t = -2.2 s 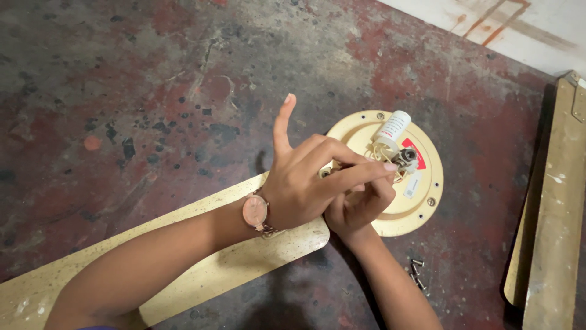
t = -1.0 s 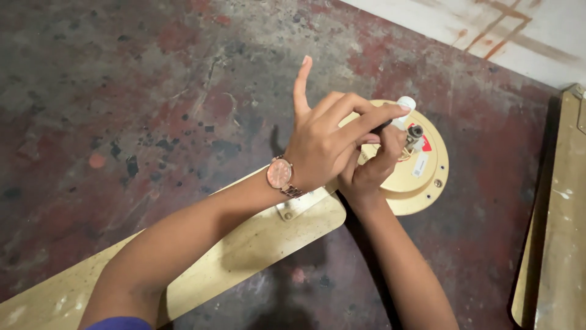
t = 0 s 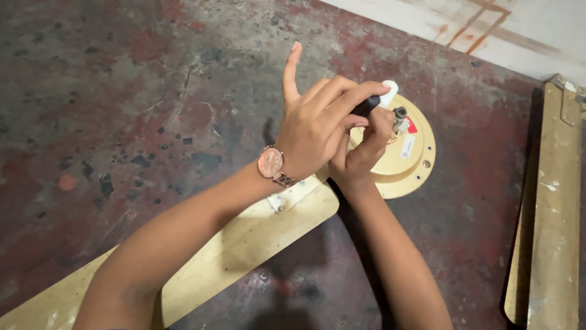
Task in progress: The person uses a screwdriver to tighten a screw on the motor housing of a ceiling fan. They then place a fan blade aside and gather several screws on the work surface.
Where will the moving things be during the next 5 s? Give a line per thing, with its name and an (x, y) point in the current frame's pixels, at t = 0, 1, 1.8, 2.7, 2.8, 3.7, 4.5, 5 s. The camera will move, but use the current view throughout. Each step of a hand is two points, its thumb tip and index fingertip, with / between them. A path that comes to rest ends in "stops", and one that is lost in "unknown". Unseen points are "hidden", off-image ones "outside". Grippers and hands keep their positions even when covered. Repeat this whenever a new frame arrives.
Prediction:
black-handled screwdriver: (364, 108) (364, 106) (387, 102) (393, 107) (393, 107) (394, 105) hidden hidden
left hand: (364, 111)/(382, 83) (366, 113)/(380, 86) (373, 115)/(392, 73) (372, 119)/(379, 94) (372, 118)/(381, 88) (380, 113)/(380, 95) (376, 110)/(382, 93) (375, 110)/(383, 88)
right hand: (349, 126)/(368, 109) (343, 113)/(368, 106) (347, 110)/(373, 110) (348, 109)/(375, 112) (348, 110)/(375, 111) (345, 111)/(373, 101) (342, 112)/(401, 100) (341, 113)/(403, 99)

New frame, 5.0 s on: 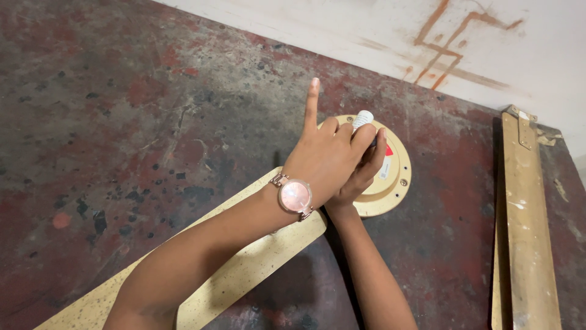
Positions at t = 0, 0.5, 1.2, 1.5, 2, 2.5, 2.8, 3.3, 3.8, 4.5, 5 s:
left hand: (359, 148)/(365, 128) (361, 149)/(363, 133) (373, 134)/(375, 115) (373, 135)/(372, 118) (365, 143)/(364, 130) (353, 147)/(360, 120) (355, 146)/(358, 121) (354, 150)/(360, 120) (353, 146)/(368, 119) (346, 147)/(361, 119) (349, 150)/(360, 119)
right hand: (328, 150)/(383, 137) (331, 149)/(383, 137) (327, 151)/(381, 133) (329, 148)/(379, 129) (335, 151)/(382, 138) (345, 151)/(364, 145) (347, 152)/(362, 142) (347, 150)/(363, 140) (334, 149)/(359, 139) stops

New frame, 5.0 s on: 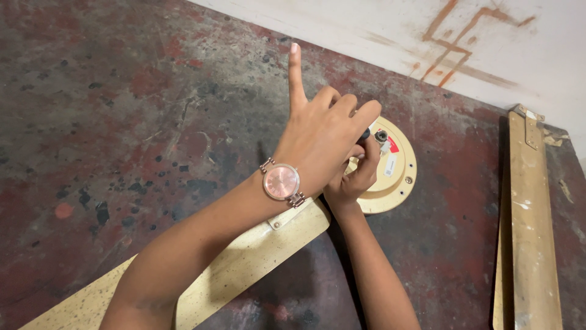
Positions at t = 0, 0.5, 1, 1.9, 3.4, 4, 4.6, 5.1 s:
left hand: (355, 146)/(367, 114) (355, 142)/(366, 114) (356, 138)/(370, 113) (369, 136)/(355, 127) (361, 136)/(368, 120) (360, 129)/(367, 123) (350, 145)/(367, 130) (363, 144)/(362, 133)
right hand: (344, 146)/(363, 136) (344, 147)/(363, 134) (339, 144)/(365, 133) (326, 142)/(355, 138) (338, 144)/(361, 136) (338, 145)/(351, 133) (332, 148)/(349, 146) (327, 146)/(351, 135)

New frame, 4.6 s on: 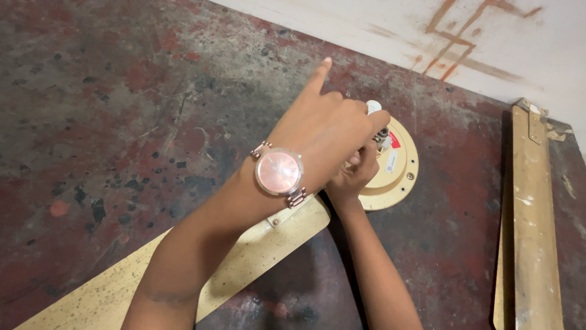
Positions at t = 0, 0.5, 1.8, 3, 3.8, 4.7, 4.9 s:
left hand: (351, 141)/(368, 125) (364, 139)/(363, 128) (353, 133)/(359, 120) (357, 134)/(359, 121) (354, 134)/(357, 119) (362, 132)/(354, 120) (353, 129)/(364, 112)
right hand: (332, 143)/(349, 141) (327, 141)/(351, 130) (337, 137)/(345, 125) (328, 136)/(346, 123) (335, 141)/(344, 141) (333, 138)/(343, 144) (334, 136)/(345, 136)

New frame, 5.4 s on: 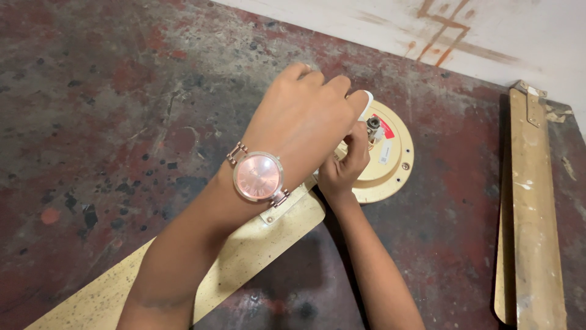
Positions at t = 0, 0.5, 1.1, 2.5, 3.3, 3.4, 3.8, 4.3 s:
left hand: (344, 123)/(344, 112) (341, 115)/(339, 105) (363, 134)/(340, 113) (349, 132)/(350, 121) (346, 129)/(347, 113) (346, 129)/(355, 112) (350, 131)/(352, 117) (343, 122)/(344, 108)

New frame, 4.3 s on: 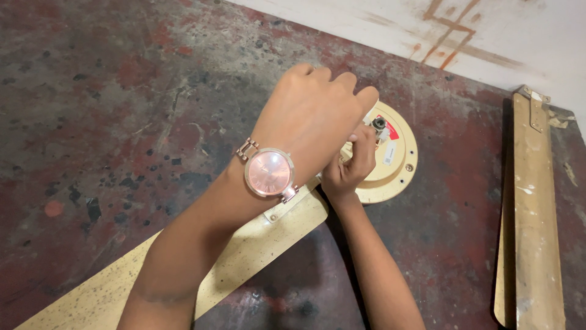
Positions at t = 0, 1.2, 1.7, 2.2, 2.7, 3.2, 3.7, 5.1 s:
left hand: (350, 121)/(352, 107) (352, 126)/(354, 110) (353, 124)/(349, 106) (357, 134)/(365, 121) (352, 127)/(353, 113) (347, 122)/(341, 109) (358, 128)/(362, 111) (359, 137)/(368, 122)
right hand: (337, 134)/(342, 131) (326, 137)/(342, 128) (325, 135)/(343, 127) (320, 134)/(339, 122) (322, 135)/(342, 122) stops

